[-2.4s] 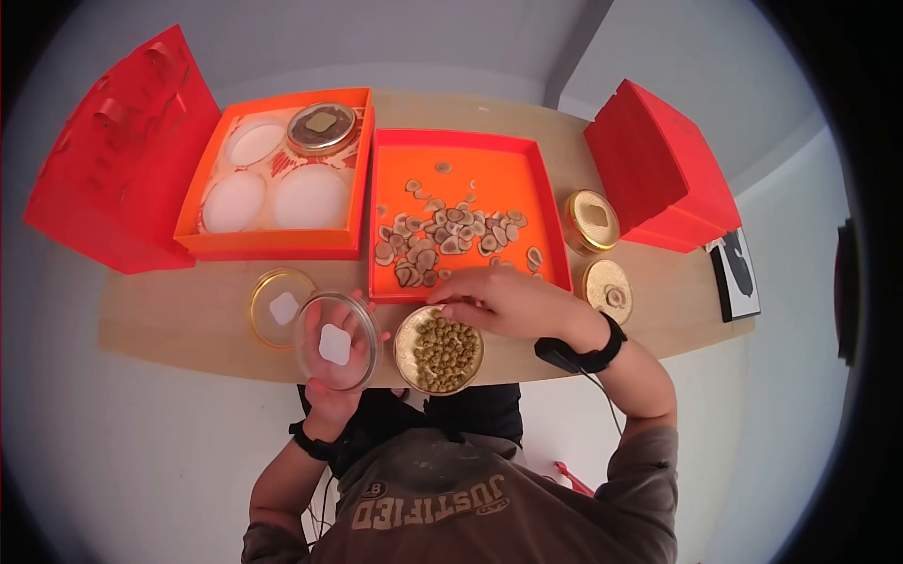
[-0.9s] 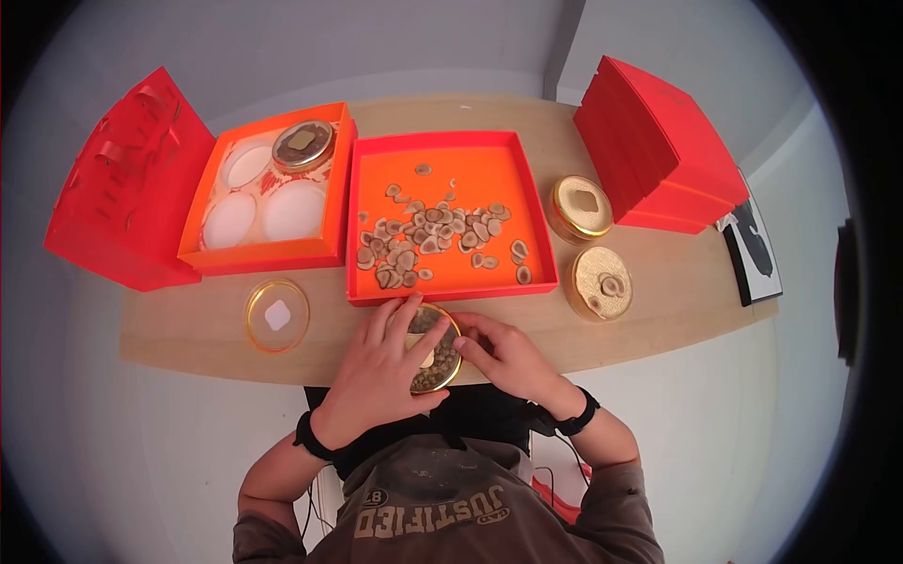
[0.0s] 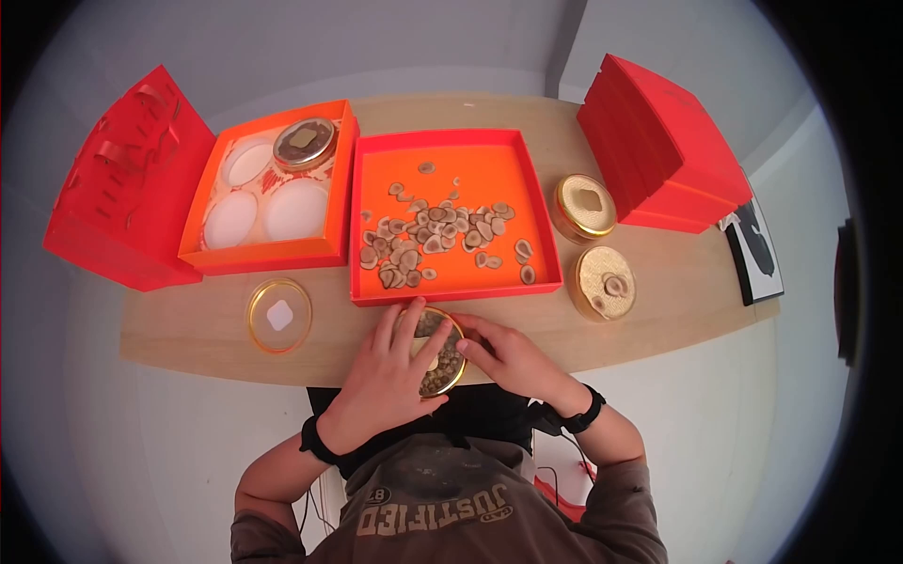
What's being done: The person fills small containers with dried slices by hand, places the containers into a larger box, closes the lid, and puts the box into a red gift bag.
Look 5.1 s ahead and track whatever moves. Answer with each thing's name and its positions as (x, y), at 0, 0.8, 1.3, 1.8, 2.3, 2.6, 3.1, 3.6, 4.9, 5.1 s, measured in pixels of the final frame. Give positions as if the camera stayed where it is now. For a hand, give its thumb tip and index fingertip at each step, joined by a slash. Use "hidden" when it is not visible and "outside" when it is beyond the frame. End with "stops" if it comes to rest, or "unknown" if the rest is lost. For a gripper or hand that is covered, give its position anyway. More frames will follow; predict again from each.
clear lid with gold rim and label: (429, 351) (429, 292) (427, 298) (418, 297) (402, 292) (247, 149) (237, 141) (244, 146) stops
round gold container of green pellets: (432, 355) (429, 305) (428, 305) (420, 299) (404, 294) (252, 158) (240, 151) (247, 153) stops
left hand: (442, 394)/(447, 323) (400, 302)/(396, 260) (399, 315)/(395, 266) (396, 318)/(383, 265) (350, 270)/(376, 262) (203, 147)/(234, 138) (222, 136)/(210, 149) (228, 144)/(231, 153) (238, 175)/(232, 164) (250, 177)/(236, 157)
right hand: (460, 348)/(455, 323) (467, 290)/(451, 261) (461, 294)/(451, 256) (446, 314)/(458, 251) (474, 319)/(466, 260) (529, 333)/(513, 318) (529, 354)/(526, 346) stops

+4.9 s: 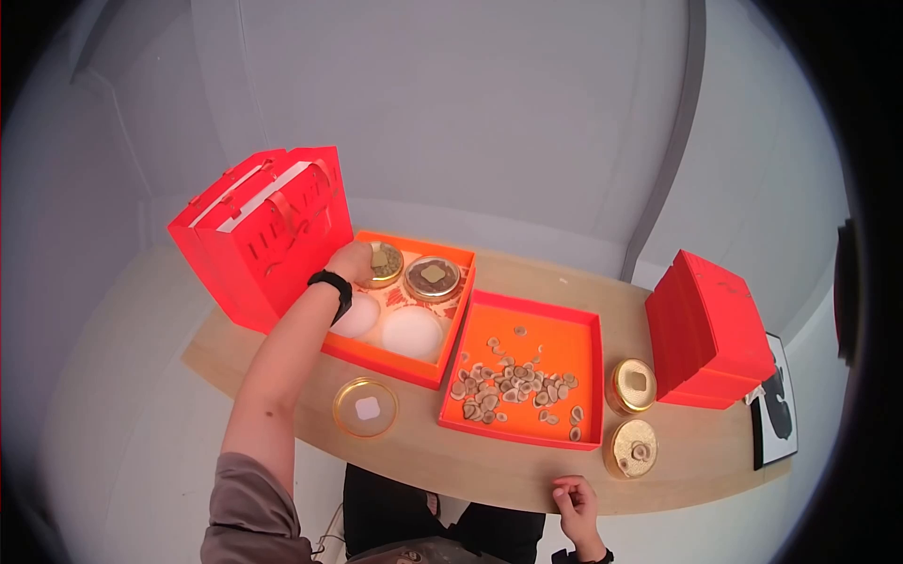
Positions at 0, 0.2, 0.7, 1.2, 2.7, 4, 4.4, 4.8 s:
left hand: (368, 277)/(364, 264) (382, 287)/(372, 262) (379, 286)/(378, 250) (377, 286)/(376, 255) (384, 279)/(377, 269) (384, 273)/(388, 247) (434, 423)/(441, 407) (462, 462)/(470, 442)
right hand: (555, 490)/(555, 484) (555, 490)/(555, 484) (556, 490)/(556, 485) (557, 490)/(558, 483) (557, 490)/(557, 483) (559, 490)/(557, 479) (630, 461)/(662, 428) (615, 470)/(654, 423)

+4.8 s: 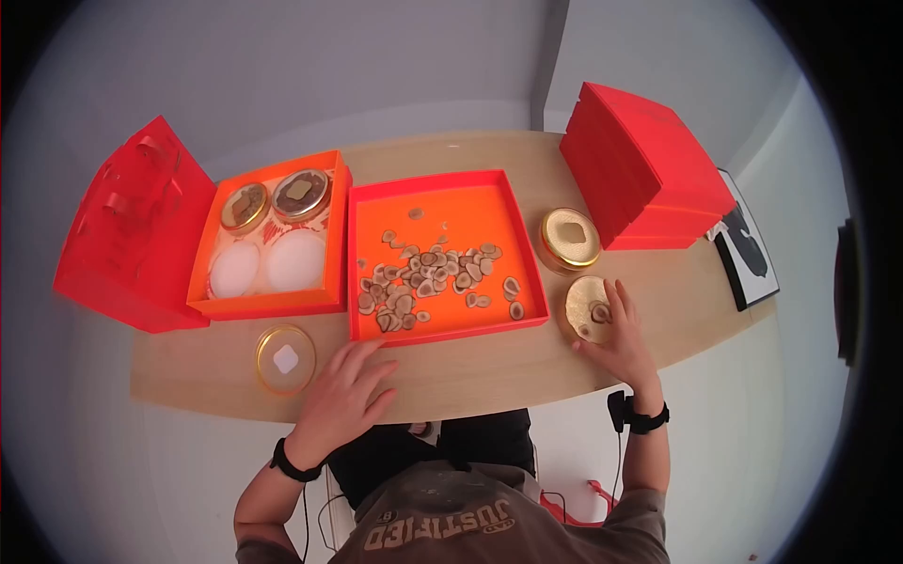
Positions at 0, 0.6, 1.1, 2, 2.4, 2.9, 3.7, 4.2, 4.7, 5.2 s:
round gold container with dried slices: (593, 310) (596, 321) (476, 384) (435, 381) (435, 378) (434, 371) (406, 234) (377, 236) (373, 240) (382, 244)
pinch of dried slices: hidden hidden hidden hidden hidden hidden hidden hidden (431, 263) (445, 220)
left hand: (389, 392)/(388, 367) (375, 348)/(373, 342) (361, 358)/(358, 348) (348, 364)/(345, 349) (371, 349)/(368, 343) (389, 363)/(382, 340) (348, 228)/(399, 210) (323, 235)/(373, 215) (315, 241)/(370, 217) (331, 243)/(380, 224)
right hand: (579, 345)/(608, 281) (586, 355)/(620, 289) (477, 438)/(477, 358) (439, 429)/(433, 357) (439, 427)/(434, 352) (439, 419)/(434, 346) (416, 290)/(414, 197) (426, 215)/(427, 201) (443, 292)/(432, 281) (451, 230)/(447, 221)

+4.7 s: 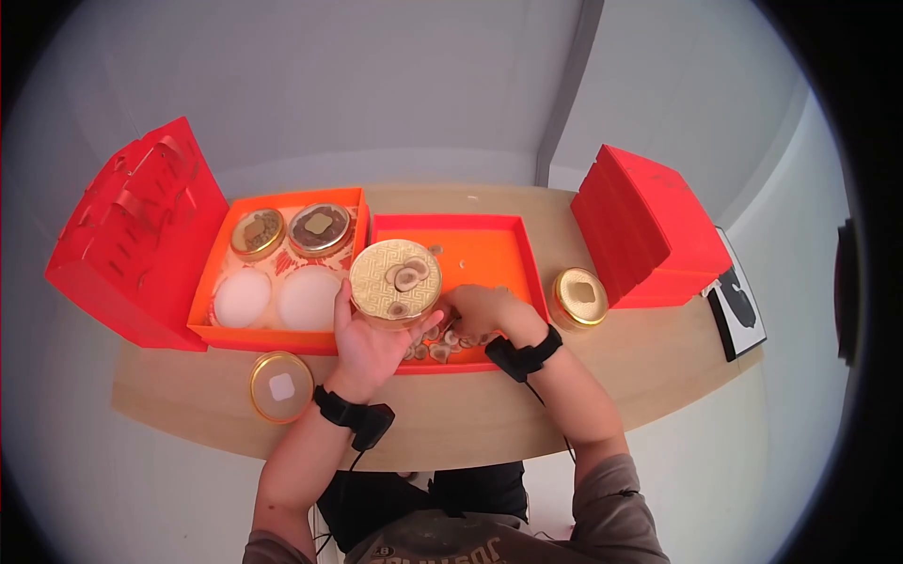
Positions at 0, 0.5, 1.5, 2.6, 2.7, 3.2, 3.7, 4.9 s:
round gold container with dried slices: (395, 282) (405, 287) hidden (394, 279) (395, 279) (405, 284) (417, 293) (422, 298)
pinch of dried slices: (449, 310) (470, 270) (423, 291) (397, 273) (397, 273) (409, 278) (420, 285) hidden
pinch of dried slices: hidden hidden hidden (452, 345) (453, 343) (476, 259) (437, 291) (433, 297)
right hand: (459, 340)/(447, 329) (475, 281)/(472, 272) (431, 301)/(420, 277) (464, 356)/(452, 349) (465, 353)/(455, 346) (479, 255)/(481, 262) (445, 285)/(443, 275) (435, 303)/(438, 282)

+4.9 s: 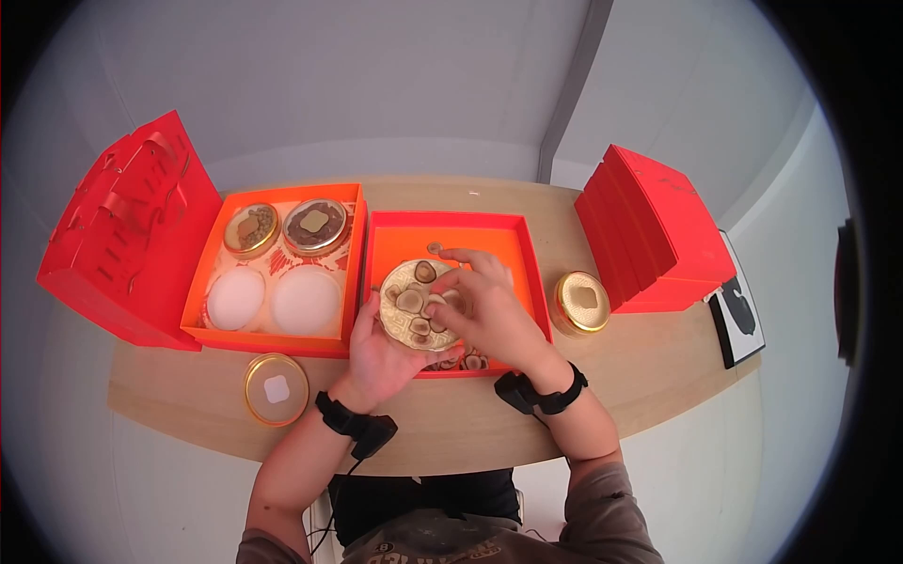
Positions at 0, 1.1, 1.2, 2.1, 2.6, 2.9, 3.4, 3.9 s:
round gold container with dried slices: (422, 305) (421, 304) (421, 304) (406, 293) (398, 287) (400, 288) stops
pinch of dried slices: (433, 305) (429, 304) (422, 307) (412, 296) stops
pinch of dried slices: hidden hidden hidden (482, 318) (463, 332) (465, 333) (467, 331) (476, 299)
right hand: (436, 311)/(439, 289) (439, 300)/(438, 288) (433, 309)/(429, 295) (481, 353)/(480, 304) (475, 365)/(464, 337) (475, 349)/(466, 332) (474, 339)/(470, 336) (477, 301)/(478, 297)

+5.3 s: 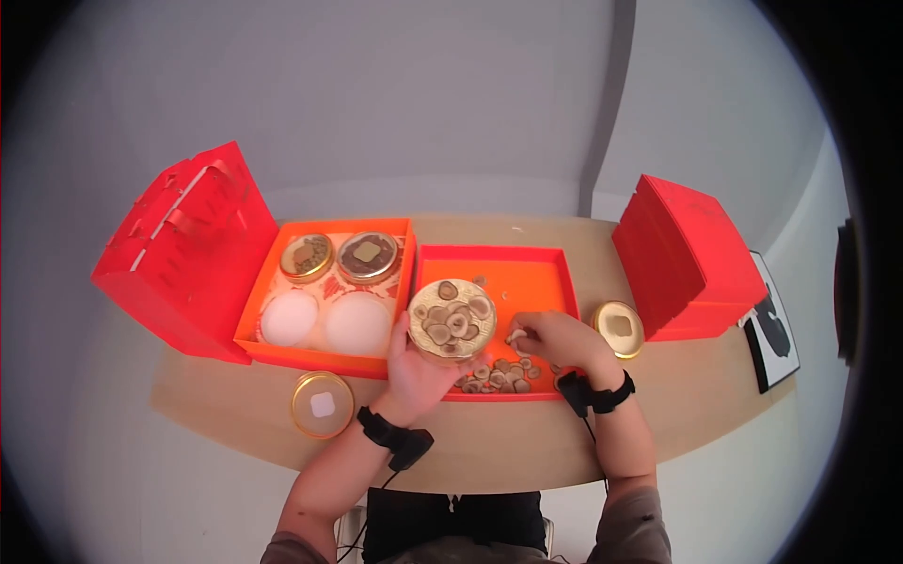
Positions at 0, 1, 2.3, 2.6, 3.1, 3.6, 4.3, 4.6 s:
round gold container with dried slices: (451, 320) (487, 351) (470, 334) (447, 316) (444, 314) (444, 314) (472, 335) (477, 342)
pinch of dried slices: (515, 337) (484, 340) (490, 337) (467, 315) (466, 313) (464, 313) hidden hidden
pinch of dried slices: hidden hidden hidden hidden hidden (501, 340) (507, 304) (490, 313)
left hand: (405, 310)/(457, 296) (440, 327)/(495, 322) (420, 316)/(477, 305) (398, 308)/(449, 292) (396, 307)/(446, 290) (395, 306)/(446, 290) (426, 319)/(476, 309) (428, 322)/(483, 312)
right hand: (519, 341)/(521, 340) (490, 346)/(485, 330) (511, 326)/(507, 309) (529, 336)/(524, 312) (497, 385)/(494, 365) (505, 348)/(504, 343) (516, 295)/(508, 288) (500, 315)/(496, 308)

